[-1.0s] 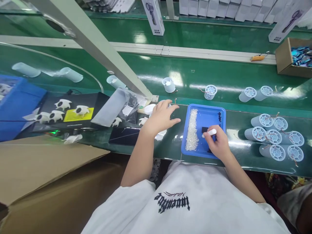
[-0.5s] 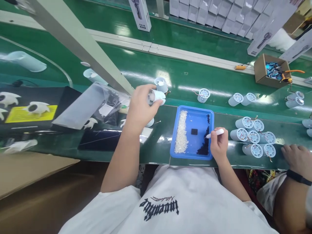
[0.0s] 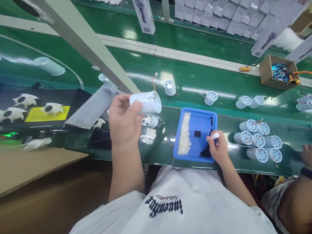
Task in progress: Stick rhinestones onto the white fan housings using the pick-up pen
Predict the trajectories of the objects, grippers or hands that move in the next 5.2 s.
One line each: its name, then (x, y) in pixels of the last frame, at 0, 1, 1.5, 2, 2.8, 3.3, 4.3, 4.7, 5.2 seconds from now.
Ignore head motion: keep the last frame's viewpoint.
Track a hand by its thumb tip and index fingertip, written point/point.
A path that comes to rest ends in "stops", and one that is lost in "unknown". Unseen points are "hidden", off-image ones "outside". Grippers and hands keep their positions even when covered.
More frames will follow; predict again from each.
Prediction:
white pick-up pen: (213, 137) (211, 136) (184, 171) (179, 163) (200, 134) (197, 115) (201, 118) (214, 127) (270, 130)
pale round fan housing: (145, 103) (189, 121) (183, 171) (180, 143) (177, 121) (177, 96) (193, 94) stops
pale round fan housing: (170, 88) (170, 88) (170, 88) (170, 88) (170, 88) (170, 88) (201, 91) (217, 96) (208, 100)
left hand: (142, 99)/(129, 99) (184, 116)/(183, 120) (143, 147)/(147, 164) unknown
right hand: (209, 136)/(210, 137) (209, 139)/(211, 135) (184, 181)/(172, 175) (182, 168)/(172, 169) (198, 139)/(192, 138) (195, 120)/(196, 121) (196, 123)/(197, 126) (208, 132)/(210, 133) (264, 125)/(249, 127)

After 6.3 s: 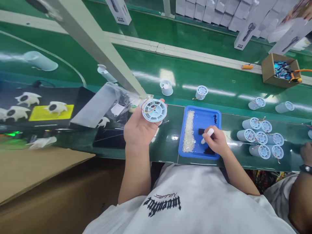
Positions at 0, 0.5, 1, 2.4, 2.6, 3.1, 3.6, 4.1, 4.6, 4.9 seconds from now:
white pick-up pen: (208, 135) (207, 139) (223, 140) (213, 135) (213, 137) (210, 129) (208, 123) (209, 134) (205, 131) (212, 131)
pale round fan housing: (154, 110) (160, 115) (164, 116) (182, 120) (189, 124) (221, 152) (202, 87) (222, 96) stops
pale round fan housing: (166, 88) (166, 88) (166, 88) (166, 88) (166, 88) (166, 88) (166, 88) (203, 96) (211, 88) (193, 92)
left hand: (141, 104)/(153, 104) (150, 107)/(155, 108) (157, 108)/(159, 110) (186, 115)/(178, 119) (190, 115)/(183, 120) (192, 142)/(186, 156) (202, 96)/(190, 84) (202, 104)/(203, 89) (211, 97)/(214, 79) (199, 97)/(194, 81)
right hand: (202, 133)/(206, 137) (202, 138)/(205, 141) (218, 137)/(220, 140) (212, 137)/(216, 134) (210, 138)/(214, 135) (202, 151)/(196, 161) (209, 126)/(203, 128) (204, 133)/(205, 134) (201, 131)/(201, 132) (207, 131)/(209, 134)

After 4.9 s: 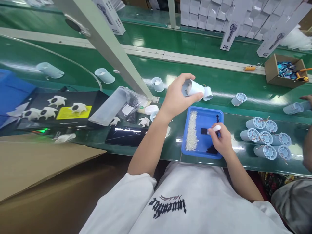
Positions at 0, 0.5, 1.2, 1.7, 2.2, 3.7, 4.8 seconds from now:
white pick-up pen: (214, 129) (223, 132) (220, 129) (211, 132) (214, 131) (205, 133) (208, 140)
pale round fan housing: (194, 90) (193, 103) (187, 106) (187, 107) (185, 108) (162, 131) (182, 127)
left hand: (200, 96)/(196, 81) (200, 99)/(192, 94) (191, 102)/(186, 98) (191, 103)/(187, 99) (189, 102)/(180, 98) (162, 124)/(158, 123) (175, 122)/(178, 125)
right hand: (209, 130)/(211, 133) (220, 131)/(220, 131) (216, 127)/(217, 128) (207, 132)/(209, 133) (209, 131)/(210, 132) (201, 133)/(201, 133) (207, 144)/(209, 139)

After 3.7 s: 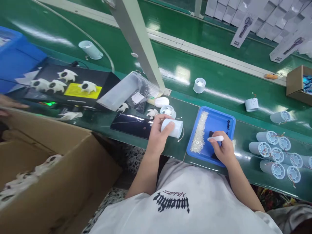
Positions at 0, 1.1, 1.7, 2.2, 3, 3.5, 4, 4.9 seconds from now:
white pick-up pen: (216, 138) (224, 150) (226, 147) (230, 186) (224, 133) (220, 139) stops
pale round fan housing: (172, 128) (195, 129) (211, 125) (234, 187) (211, 92) hidden hidden (237, 102)
pale round fan housing: (199, 85) (199, 85) (199, 85) (199, 85) (199, 85) (231, 98) (255, 99) (196, 115)
left hand: (175, 122)/(170, 119) (192, 124)/(191, 125) (217, 118)/(204, 122) (253, 206)/(209, 190) (214, 101)/(212, 88) (223, 101)/(226, 99) (243, 96)/(231, 94) (194, 112)/(187, 113)
right hand: (211, 138)/(211, 138) (221, 153)/(226, 149) (222, 150)/(224, 148) (217, 185)/(221, 190) (223, 136)/(220, 131) (217, 136)/(217, 139) stops

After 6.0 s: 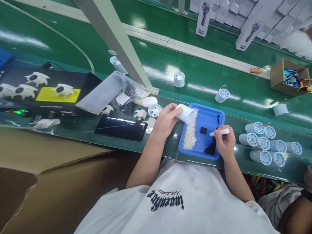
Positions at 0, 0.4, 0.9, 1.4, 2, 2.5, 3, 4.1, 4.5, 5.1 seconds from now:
white pick-up pen: (220, 133) (217, 133) (218, 131) (218, 131) (214, 130) (229, 132) (225, 134) (198, 147) (206, 134) (213, 136)
pale round fan housing: (185, 114) (185, 114) (188, 115) (189, 116) (189, 118) (196, 119) (200, 119) (203, 129) (210, 117) (208, 87)
left hand: (184, 110)/(177, 113) (184, 110)/(177, 113) (186, 111)/(179, 114) (188, 112)/(180, 116) (187, 112)/(180, 116) (196, 115)/(188, 116) (199, 117)/(196, 116) (188, 114)/(182, 132) (208, 110)/(199, 115) (200, 97)/(208, 87)
right hand: (216, 130)/(217, 134) (212, 130)/(214, 133) (215, 129)/(215, 132) (214, 129)/(214, 131) (211, 130)/(211, 130) (232, 133)/(230, 130) (223, 137)/(226, 132) (199, 150)/(190, 146) (207, 140)/(197, 138) (209, 135)/(210, 135)

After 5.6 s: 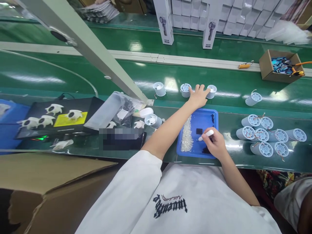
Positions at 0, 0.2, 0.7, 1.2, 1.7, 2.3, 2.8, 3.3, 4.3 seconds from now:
white pick-up pen: (207, 135) (207, 137) (207, 138) (218, 127) stops
pale round fan housing: (211, 91) (210, 92) (199, 92) (174, 107) (177, 109) (180, 113) (181, 111) (178, 112) (176, 114)
left hand: (204, 100)/(209, 91) (208, 97)/(210, 95) (204, 97)/(198, 98) (182, 113)/(176, 116) (183, 116)/(177, 118) (185, 118)/(179, 120) (186, 117)/(180, 120) (185, 118)/(179, 120) (184, 119)/(178, 122)
right hand: (202, 134)/(204, 136) (203, 136)/(205, 138) (201, 137)/(204, 140) (214, 124)/(216, 126) stops

